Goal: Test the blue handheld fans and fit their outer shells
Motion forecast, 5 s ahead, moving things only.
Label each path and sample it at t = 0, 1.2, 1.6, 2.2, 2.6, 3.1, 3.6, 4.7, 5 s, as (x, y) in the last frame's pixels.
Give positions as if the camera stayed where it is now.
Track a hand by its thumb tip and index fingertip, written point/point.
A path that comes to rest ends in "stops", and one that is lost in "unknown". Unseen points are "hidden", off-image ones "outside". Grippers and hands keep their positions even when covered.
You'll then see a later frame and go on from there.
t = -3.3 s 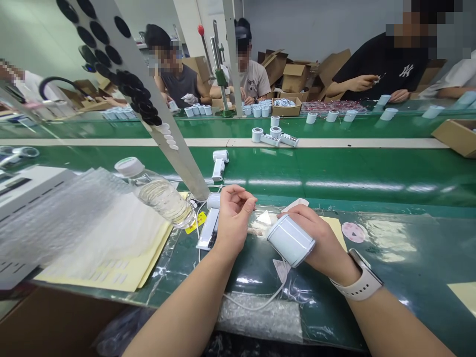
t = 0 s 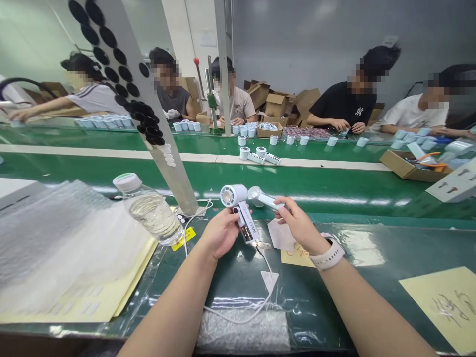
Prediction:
light blue handheld fan with open handle: (242, 211) (226, 215) (225, 216) (226, 216) (228, 218) (225, 217) (229, 216) (251, 231) (255, 236)
light blue handheld fan with open handle: (264, 200) (241, 209) (239, 210) (239, 208) (241, 209) (240, 209) (243, 208) (273, 227) (276, 231)
white charging cable: (249, 319) (253, 323) (253, 322) (253, 328) (254, 328) (249, 321) (254, 322) stops
white wiping cloth: (281, 234) (281, 234) (281, 234) (281, 234) (281, 234) (281, 234) (281, 234) (286, 241) (289, 219)
left hand: (245, 211)/(248, 206) (206, 204)/(235, 212) (204, 205)/(235, 214) (207, 207)/(236, 217) (208, 209)/(238, 216) (202, 204)/(234, 216) (207, 210)/(237, 216) (230, 212)/(259, 234) (236, 214)/(266, 241)
right hand: (280, 208)/(271, 205) (248, 258)/(248, 258) (247, 258)/(251, 262) (244, 252)/(248, 264) (248, 250)/(251, 266) (251, 243)/(253, 261) (252, 244)/(257, 262) (282, 224)/(282, 231) (291, 215)/(292, 223)

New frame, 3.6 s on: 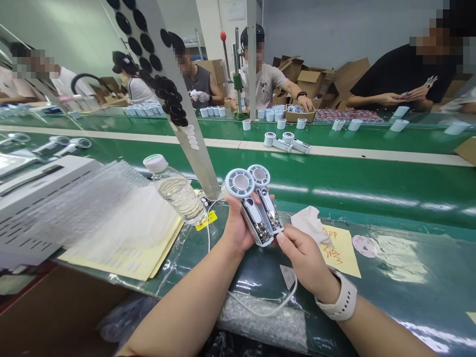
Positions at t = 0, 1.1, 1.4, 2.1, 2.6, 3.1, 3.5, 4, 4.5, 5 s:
light blue handheld fan with open handle: (249, 205) (270, 225) (275, 231) (287, 245) (257, 209) (250, 205) (255, 207) (260, 220) (272, 226) (273, 227)
light blue handheld fan with open handle: (266, 197) (296, 224) (300, 231) (299, 268) (276, 205) (267, 203) (271, 206) (284, 215) (293, 219) (292, 220)
white wiping cloth: (310, 225) (310, 238) (320, 217) (318, 233) (354, 233) stops
metal tweezers: hidden hidden hidden hidden (291, 225) (284, 223) (280, 229) (305, 220) (298, 219) (298, 218)
left hand: (226, 196)/(257, 205) (250, 200)/(281, 227) (257, 204)/(288, 236) (275, 226)/(293, 253) (235, 192)/(265, 214) (232, 186)/(258, 207) (236, 188)/(261, 208) (238, 203)/(270, 227) (256, 215)/(281, 235) (256, 215)/(281, 235)
right hand: (272, 236)/(276, 255) (306, 218)/(306, 226) (321, 211)/(321, 219) (323, 203)/(302, 206) (288, 223)/(283, 221) (281, 242)/(282, 242) (286, 243)/(281, 240) (306, 216)/(298, 218) (300, 217)/(297, 231) (301, 217)/(298, 231)

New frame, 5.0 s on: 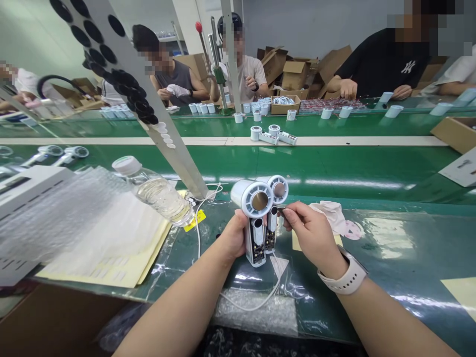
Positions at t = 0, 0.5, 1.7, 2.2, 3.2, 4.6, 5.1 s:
light blue handheld fan with open handle: (255, 221) (254, 220) (269, 214) (251, 219) (249, 215) hidden (240, 204)
light blue handheld fan with open handle: (274, 212) (272, 211) hidden hidden hidden (306, 124) (290, 124)
metal tweezers: (282, 210) (279, 212) hidden hidden hidden hidden (278, 230)
small black round sticker: hidden hidden hidden (207, 168) (145, 97) (101, 22) (101, 22)
left hand: (235, 211)/(266, 228) (235, 208)/(264, 225) (279, 231)/(276, 208) (244, 195)/(263, 196) (239, 193)/(257, 202) unknown
right hand: (285, 209)/(283, 223) (284, 213)/(283, 226) (278, 218)/(283, 224) (215, 167)/(227, 175) (132, 107)/(170, 122) (313, 138)/(318, 133) (282, 197)/(284, 204)

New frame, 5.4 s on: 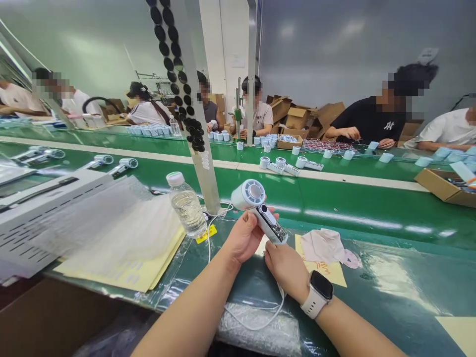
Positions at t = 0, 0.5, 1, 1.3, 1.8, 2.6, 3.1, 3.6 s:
light blue handheld fan with open handle: (259, 209) (254, 209) (258, 211) (259, 211) (285, 230) (283, 230) (292, 227) (315, 226)
white charging cable: (264, 326) (268, 315) (268, 309) (273, 299) (272, 295) stops
left hand: (255, 214)/(264, 209) (266, 213)/(259, 206) (275, 220)/(263, 210) (272, 221)/(265, 211) (294, 248)/(290, 228) (294, 248)/(289, 226) (299, 250)/(289, 226) (298, 252)/(305, 225)
right hand: (266, 257)/(262, 255) (265, 250)/(269, 256) (268, 238)/(272, 252) (281, 234)/(281, 229) (282, 236)/(289, 207) (287, 233)/(288, 209) (315, 218)/(309, 210) (353, 213)/(332, 198)

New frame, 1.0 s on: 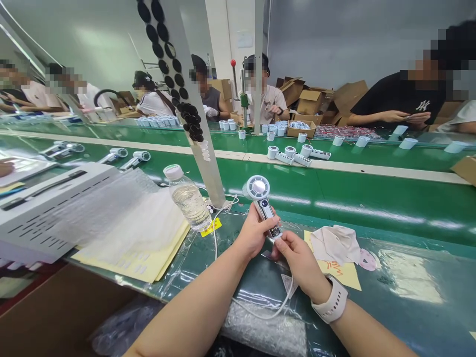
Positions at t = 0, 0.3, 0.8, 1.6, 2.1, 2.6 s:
light blue handheld fan with open handle: (263, 206) (263, 206) (292, 228) (291, 228) (300, 225) (328, 226)
white charging cable: (271, 316) (277, 305) (277, 299) stops
left hand: (281, 217)/(268, 205) (278, 219)/(271, 206) (302, 249)/(298, 226) (302, 248)/(297, 223) (308, 251)/(297, 222) (306, 254)/(315, 223)
right hand: (273, 236)/(278, 250) (288, 231)/(288, 226) (289, 235)/(298, 203) (295, 232)/(297, 204) (328, 217)/(321, 207) (378, 214)/(350, 195)

